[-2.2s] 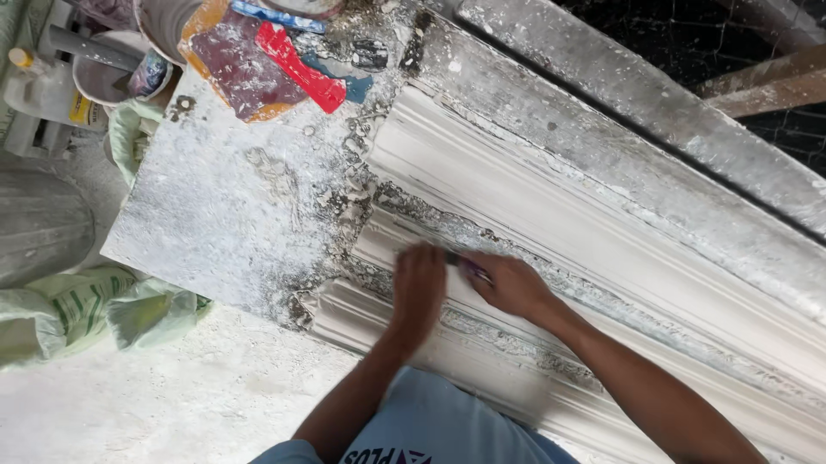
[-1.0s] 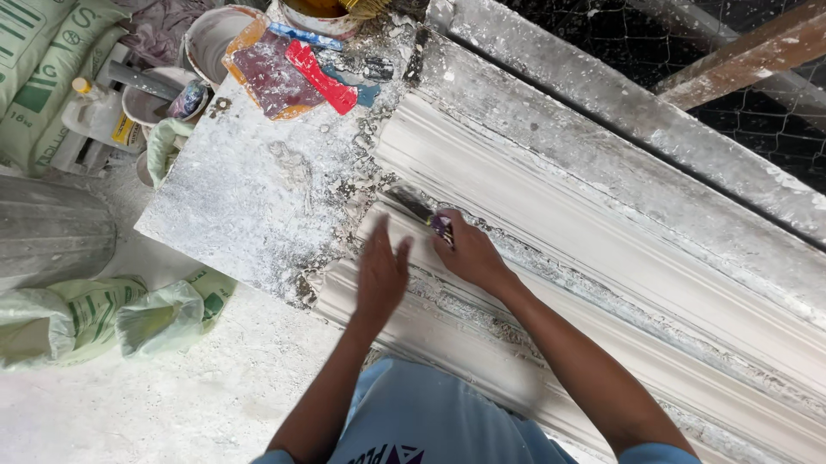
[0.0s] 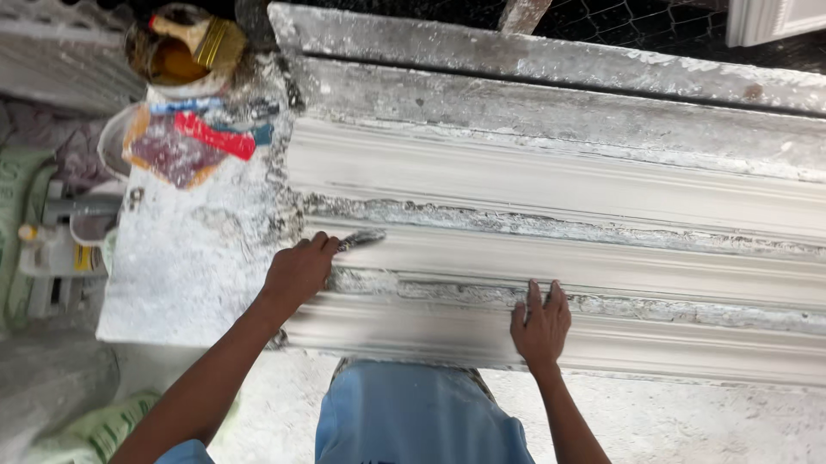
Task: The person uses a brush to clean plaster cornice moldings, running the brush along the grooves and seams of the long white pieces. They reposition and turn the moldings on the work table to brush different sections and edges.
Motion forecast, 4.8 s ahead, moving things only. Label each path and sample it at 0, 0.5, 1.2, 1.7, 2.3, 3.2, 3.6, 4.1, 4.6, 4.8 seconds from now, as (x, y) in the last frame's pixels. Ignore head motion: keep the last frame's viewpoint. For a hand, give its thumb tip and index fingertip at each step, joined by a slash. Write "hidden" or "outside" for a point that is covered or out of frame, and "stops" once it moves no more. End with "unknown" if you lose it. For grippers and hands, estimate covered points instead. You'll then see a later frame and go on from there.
small metal scraper with purple handle: (345, 244) (305, 226) (400, 231) (457, 237) (535, 238) (536, 240) (546, 239) (597, 245) (652, 250) (640, 252)
left hand: (323, 262)/(331, 242) (272, 229)/(302, 219) (370, 227)/(394, 224) (432, 233)/(449, 226) (520, 236)/(528, 230) (513, 237)/(539, 231) (528, 237)/(549, 230) (585, 242)/(600, 237) (625, 247)/(653, 242) (616, 246)/(648, 239)
right hand: (521, 303)/(535, 281) (532, 311)/(537, 287) (531, 314)/(533, 289) (527, 312)/(530, 288) (519, 308)/(521, 287) (659, 307)/(686, 292) (662, 309)/(691, 293) (664, 310)/(691, 294) (755, 323)/(778, 305) (792, 321)/(816, 305)

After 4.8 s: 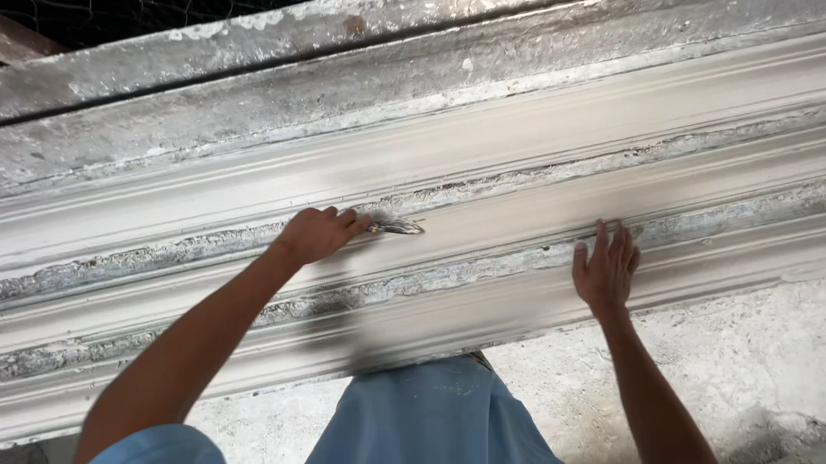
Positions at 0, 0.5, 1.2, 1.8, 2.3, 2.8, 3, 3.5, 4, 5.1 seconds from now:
small metal scraper with purple handle: (377, 226) (420, 213) (583, 180) (643, 163) (714, 152) (667, 165) (680, 157) (680, 160) (732, 155) outside
left hand: (348, 228)/(380, 210) (395, 214)/(421, 200) (554, 184)/(580, 168) (620, 166)/(645, 152) (681, 156)/(706, 141) (643, 167)/(667, 151) (656, 158)/(676, 143) (652, 166)/(679, 148) (699, 158)/(722, 143) (813, 135)/outside
right hand: (580, 245)/(603, 220) (576, 240)/(600, 214) (631, 247)/(655, 217) (738, 209)/(756, 184) (730, 209)/(747, 184) outside outside outside outside outside

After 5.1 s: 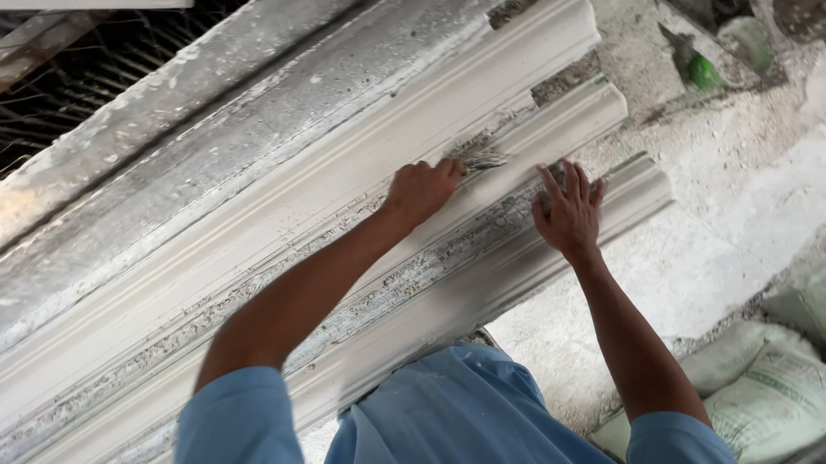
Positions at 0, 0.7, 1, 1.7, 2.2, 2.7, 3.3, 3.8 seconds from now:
small metal scraper with purple handle: (466, 165) (488, 143) (576, 91) (447, 235) (371, 364) outside outside outside
left hand: (436, 185)/(452, 161) (473, 154)/(482, 136) (563, 94)/(565, 88) (454, 251)/(441, 241) (380, 377)/(362, 366) outside outside outside
right hand: (536, 198)/(541, 166) (527, 200)/(534, 168) (517, 200)/(526, 168) (525, 197)/(532, 160) (487, 239)/(479, 218) outside outside outside

